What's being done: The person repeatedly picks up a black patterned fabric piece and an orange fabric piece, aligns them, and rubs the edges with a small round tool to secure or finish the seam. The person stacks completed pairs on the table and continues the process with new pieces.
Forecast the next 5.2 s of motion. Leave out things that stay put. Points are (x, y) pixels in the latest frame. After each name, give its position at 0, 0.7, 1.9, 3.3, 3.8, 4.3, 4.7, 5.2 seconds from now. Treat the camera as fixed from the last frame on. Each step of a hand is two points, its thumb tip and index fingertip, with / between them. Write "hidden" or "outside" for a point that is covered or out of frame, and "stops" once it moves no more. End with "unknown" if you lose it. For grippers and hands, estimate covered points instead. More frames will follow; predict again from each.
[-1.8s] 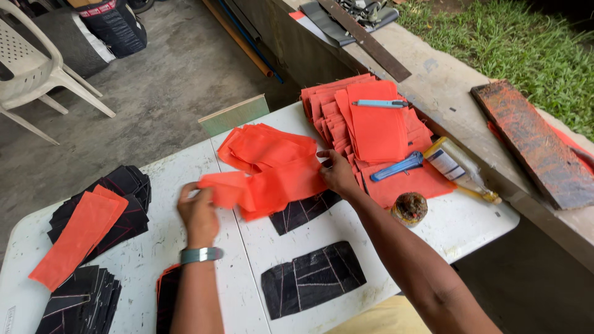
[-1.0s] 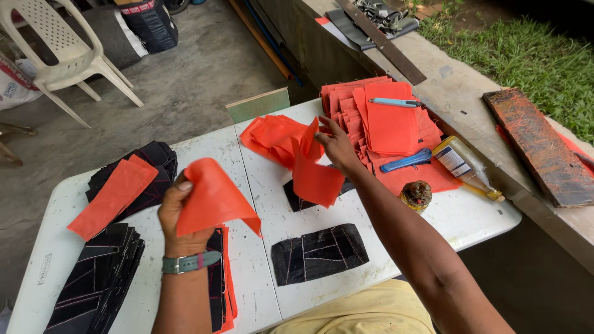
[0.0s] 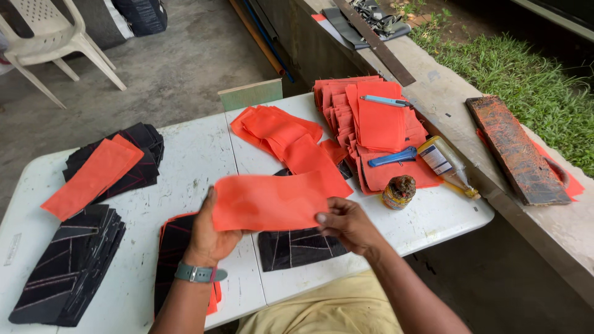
orange fabric piece: (271, 202) (303, 217) (303, 235) (302, 237) (301, 235) (298, 249) (308, 247) (307, 262)
left hand: (214, 190)/(245, 185) (267, 243)/(269, 240) (271, 258)/(253, 244) (297, 277)/(307, 248) (263, 288)/(269, 259) (265, 295)/(260, 271) (274, 296)/(261, 273) (312, 236)/(297, 239)
right hand: (319, 213)/(317, 207) (351, 220)/(352, 212) (343, 240)/(355, 226) (343, 269)/(313, 244) (373, 259)/(346, 235) (368, 273)/(343, 246) (381, 278)/(350, 251) (318, 245)/(306, 224)

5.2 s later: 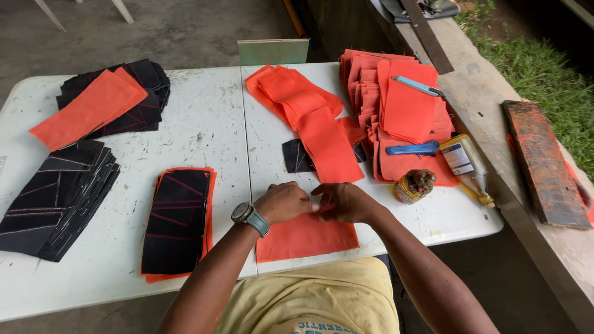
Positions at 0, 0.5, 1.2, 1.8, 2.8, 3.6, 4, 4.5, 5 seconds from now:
orange fabric piece: (306, 234) (307, 226) (306, 223) (307, 221) (307, 218) (309, 214) (308, 215) (299, 207) (303, 208)
left hand: (316, 209)/(300, 208) (298, 212)/(294, 201) (285, 202)/(281, 190) (284, 199)/(278, 189) (261, 204)/(254, 190) (261, 205)/(248, 197) (283, 195)/(281, 192) (338, 221)/(337, 208) (342, 218)/(344, 207)
right hand: (321, 218)/(312, 194) (317, 207)/(315, 192) (320, 201)/(324, 188) (320, 197)/(321, 184) (296, 227)/(282, 206) (285, 241)/(269, 212) (341, 191)/(359, 163) (346, 187)/(350, 172) (365, 183)/(361, 181)

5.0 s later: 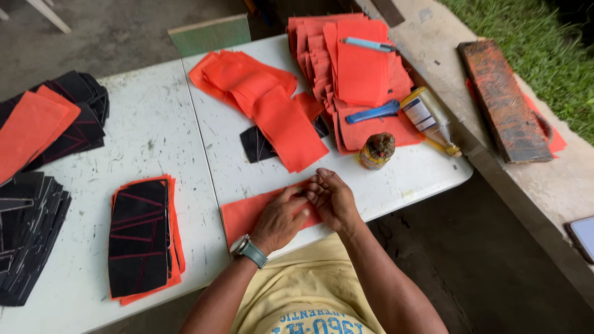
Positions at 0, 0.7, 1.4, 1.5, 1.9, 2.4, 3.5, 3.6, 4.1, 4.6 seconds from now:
orange fabric piece: (266, 210) (264, 212) (303, 190) (312, 186) (303, 192) (304, 195) (308, 202) (309, 200) (305, 203) (308, 194)
small round glue-crusted jar: (377, 151) (377, 151) (377, 151) (377, 151) (348, 174) (351, 165) (356, 173) (356, 165) (329, 177) (296, 223)
left hand: (306, 212)/(309, 199) (270, 226)/(262, 197) (300, 220)/(274, 184) (310, 216)/(281, 178) (272, 217)/(280, 196) (267, 225)/(286, 192) (258, 225)/(295, 195) (262, 234)/(295, 194) (268, 235)/(298, 192) (268, 236)/(297, 192)
right hand: (325, 171)/(321, 170) (274, 221)/(268, 189) (369, 177)/(415, 145) (367, 162)/(415, 124) (351, 195)/(361, 156) (326, 190)/(333, 174) (352, 189)/(374, 154) (350, 184)/(372, 151) (326, 190)/(336, 153) (303, 241)/(302, 207)

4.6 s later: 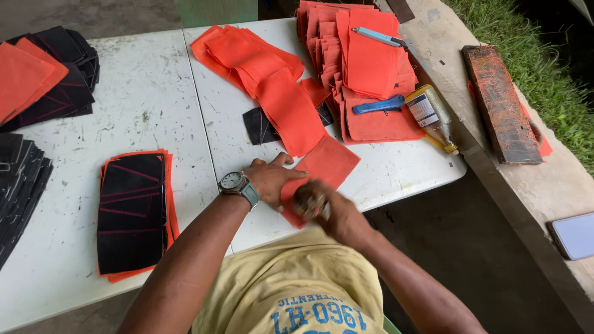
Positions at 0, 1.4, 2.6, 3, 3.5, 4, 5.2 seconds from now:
orange fabric piece: (317, 176) (303, 184) (301, 201) (285, 202) (311, 177) (309, 172) (303, 183)
small round glue-crusted jar: (309, 202) (331, 141) (383, 177) (371, 170) (280, 212) (302, 197) (323, 168)
left hand: (276, 215)/(306, 174) (310, 200)/(309, 177) (281, 211)/(280, 191) (280, 192)/(285, 169) (274, 199)/(284, 172) (275, 204)/(293, 173) (273, 207)/(298, 170)
right hand: (312, 221)/(316, 187) (332, 168)/(340, 132) (371, 191)/(403, 148) (359, 191)/(392, 144) (298, 219)/(292, 188) (303, 216)/(304, 184) (328, 180)/(329, 147)

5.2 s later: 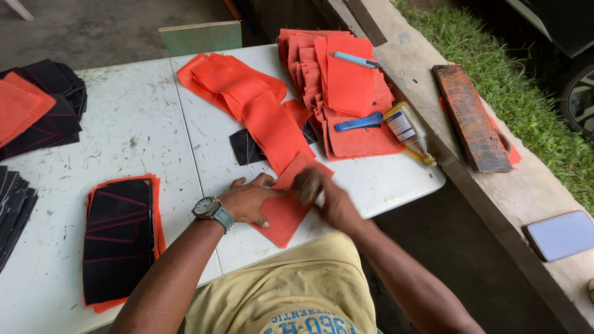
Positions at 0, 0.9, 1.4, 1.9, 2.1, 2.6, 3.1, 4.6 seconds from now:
orange fabric piece: (290, 202) (292, 199) (276, 208) (277, 215) (277, 212) (272, 207) (274, 209) hidden
small round glue-crusted jar: (308, 186) (308, 213) (359, 165) (302, 180) (304, 193) (320, 204) (314, 190) (377, 162)
left hand: (262, 228)/(285, 190) (260, 226)/(283, 189) (256, 210)/(270, 198) (280, 223)/(278, 193) (284, 229)/(276, 194) (282, 231)/(280, 196) (285, 234)/(281, 200) (244, 224)/(234, 190)
right hand: (313, 198)/(312, 166) (316, 217)/(313, 190) (345, 175)/(365, 140) (306, 187)/(305, 153) (310, 198)/(303, 167) (319, 219)/(325, 179) (312, 208)/(321, 170) (319, 205)/(316, 172)

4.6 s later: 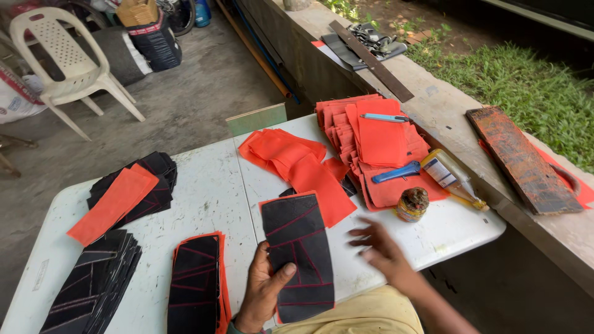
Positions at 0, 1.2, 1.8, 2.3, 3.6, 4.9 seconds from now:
black patterned fabric piece: (297, 257) (208, 275) stops
black patterned fabric piece: (345, 186) (345, 186) (282, 199) (321, 264) (312, 256) (328, 259)
orange fabric piece: (322, 189) (327, 191) (337, 175) (333, 187) (333, 187) (335, 183)
left hand: (295, 266)/(287, 237) (274, 234)/(263, 221) (262, 210)/(250, 199) (287, 289)/(287, 290) (260, 280)/(269, 271) (328, 215)/(322, 202)
right hand: (364, 253)/(361, 222) (313, 223)/(309, 212) (339, 211)/(337, 186) (341, 221)/(332, 195) (384, 247)/(364, 206) (339, 191)/(340, 188)

